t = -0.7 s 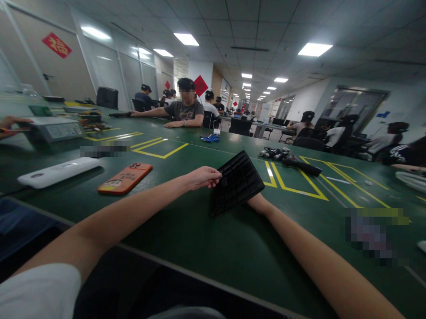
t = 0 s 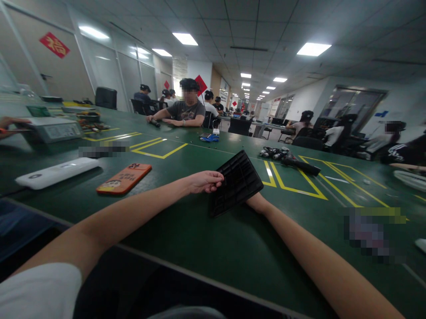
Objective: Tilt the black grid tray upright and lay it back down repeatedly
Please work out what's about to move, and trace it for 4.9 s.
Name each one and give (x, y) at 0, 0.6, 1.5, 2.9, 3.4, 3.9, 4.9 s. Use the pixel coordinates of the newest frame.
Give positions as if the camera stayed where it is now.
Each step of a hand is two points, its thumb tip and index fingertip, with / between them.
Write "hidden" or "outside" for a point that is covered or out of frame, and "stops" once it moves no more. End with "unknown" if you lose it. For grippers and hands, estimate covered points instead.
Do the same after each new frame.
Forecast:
black grid tray: (236, 183) (235, 182) (235, 182) (227, 167) (182, 161) (179, 160) (179, 160)
small black plastic handle: hidden hidden hidden (249, 178) (281, 182) (287, 187) (279, 184)
left hand: (225, 182)/(222, 180) (224, 180)/(221, 182) (227, 179)/(222, 182) (217, 170)/(212, 165) (182, 155)/(176, 157) (220, 184)/(226, 183) (218, 182)/(215, 180)
right hand: (232, 188)/(226, 177) (232, 189)/(227, 179) (232, 189)/(227, 179) (246, 180)/(245, 168) (278, 182)/(283, 177) (223, 195)/(226, 185) (277, 185)/(280, 182)

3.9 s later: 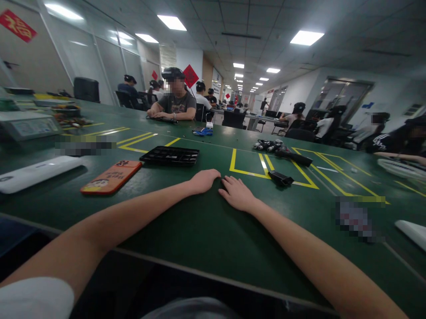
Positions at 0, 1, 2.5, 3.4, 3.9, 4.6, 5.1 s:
black grid tray: (170, 156) (170, 156) (227, 166) (229, 176) stops
small black plastic handle: (281, 179) (273, 177) (237, 176) hidden hidden hidden hidden
left hand: (215, 179)/(221, 178) (213, 177)/(209, 176) (217, 168)/(214, 168) (213, 172)/(214, 171) (221, 168)/(216, 173) (223, 172)/(218, 174) (220, 173)/(218, 177)
right hand: (218, 190)/(221, 180) (271, 177)/(274, 175) (229, 182)/(230, 164) (227, 183)/(224, 169) stops

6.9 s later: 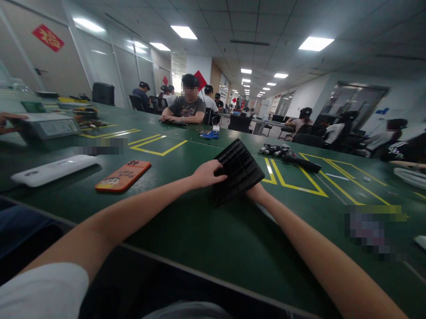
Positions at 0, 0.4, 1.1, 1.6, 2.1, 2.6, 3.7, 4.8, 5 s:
black grid tray: (236, 171) (184, 157) (181, 159) (181, 159) (181, 159) (181, 159) (210, 158) (239, 181) (238, 181)
small black plastic handle: hidden (278, 179) (287, 183) (279, 179) (279, 180) (279, 180) (256, 174) hidden hidden
left hand: (225, 175)/(220, 170) (187, 159)/(176, 159) (222, 179)/(225, 176) (237, 204)/(240, 201) (220, 180)/(219, 183) (219, 177)/(215, 180) (203, 163)/(196, 163) (206, 164)/(206, 161) (222, 169)/(217, 173)
right hand: (237, 180)/(234, 165) (277, 180)/(285, 164) (230, 188)/(229, 180) (280, 178)/(285, 176) (280, 178)/(284, 179) (280, 179)/(284, 180) (252, 179)/(255, 174) (232, 191)/(229, 173) (233, 190)/(227, 174)

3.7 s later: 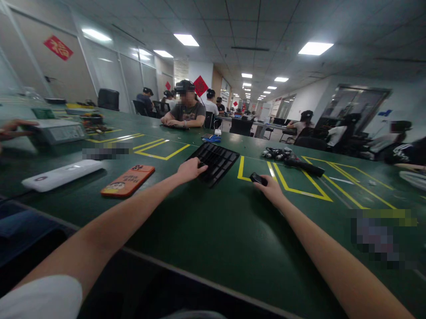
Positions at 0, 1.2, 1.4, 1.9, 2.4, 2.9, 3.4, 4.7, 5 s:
black grid tray: (213, 163) (242, 186) (242, 186) (242, 186) (242, 186) (242, 187) (235, 177) (183, 164) (183, 164)
small black plastic handle: (259, 179) hidden hidden hidden hidden hidden hidden (276, 180) (279, 184)
left hand: (206, 168)/(199, 168) (210, 169)/(209, 166) (225, 173)/(220, 178) (230, 186)/(226, 185) (230, 183)/(224, 188) (226, 179)/(224, 180) (223, 182)/(218, 174) (230, 201)/(233, 195) (229, 197)/(232, 192)
right hand: (255, 184)/(258, 178) (236, 196)/(233, 178) (237, 195)/(231, 179) (236, 196)/(228, 182) (236, 196)/(229, 182) (237, 196)/(229, 181) (243, 191)/(240, 176) (272, 183)/(274, 174) (276, 186)/(279, 184)

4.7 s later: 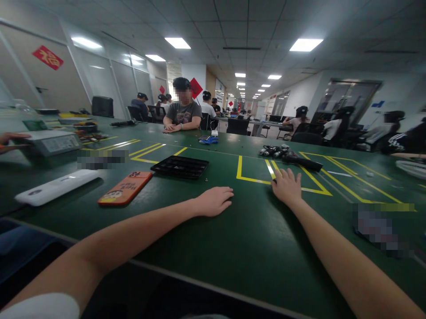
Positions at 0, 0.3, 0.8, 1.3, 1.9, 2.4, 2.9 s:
black grid tray: (180, 167) (180, 167) (180, 167) (182, 168) (209, 166) (235, 184) (239, 188)
small black plastic handle: (275, 177) (278, 181) (276, 182) (277, 181) (260, 178) hidden hidden
left hand: (230, 201)/(233, 195) (229, 197)/(232, 193) (206, 181)/(210, 184) (184, 164)/(177, 167) (204, 171)/(197, 170) (227, 190)/(225, 184) (211, 178)/(212, 175)
right hand: (271, 180)/(273, 172) (276, 183)/(278, 181) (276, 183)/(278, 181) (276, 183)/(277, 180) (257, 181)/(258, 175) (235, 195)/(230, 186) (234, 198)/(229, 181)

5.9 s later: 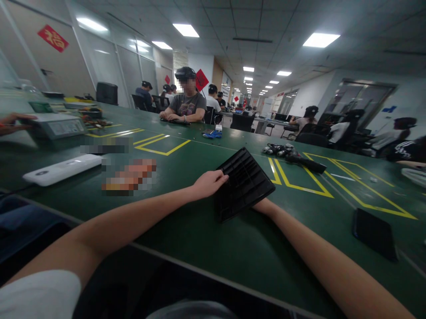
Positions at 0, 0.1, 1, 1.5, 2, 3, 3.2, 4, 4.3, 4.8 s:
black grid tray: (244, 183) (243, 184) (243, 183) (243, 184) (199, 153) (181, 155) (181, 155) (181, 155) (184, 156) (197, 155)
small black plastic handle: hidden hidden hidden hidden (267, 173) (282, 183) (281, 183) (278, 180) (278, 179) (266, 179)
left hand: (227, 178)/(222, 183) (227, 179)/(224, 180) (228, 181)/(223, 185) (231, 188)/(227, 180) (200, 157)/(191, 157) (229, 190)/(232, 185) (238, 207)/(242, 206) (205, 158)/(207, 162) (188, 150)/(182, 154) (196, 157)/(189, 159)
right hand: (237, 193)/(232, 177) (238, 193)/(232, 177) (237, 192)/(232, 177) (238, 195)/(232, 179) (264, 177)/(264, 167) (236, 187)/(235, 178) (270, 175)/(273, 166) (277, 181)/(282, 179) (277, 181)/(283, 180) (264, 182)/(266, 177)

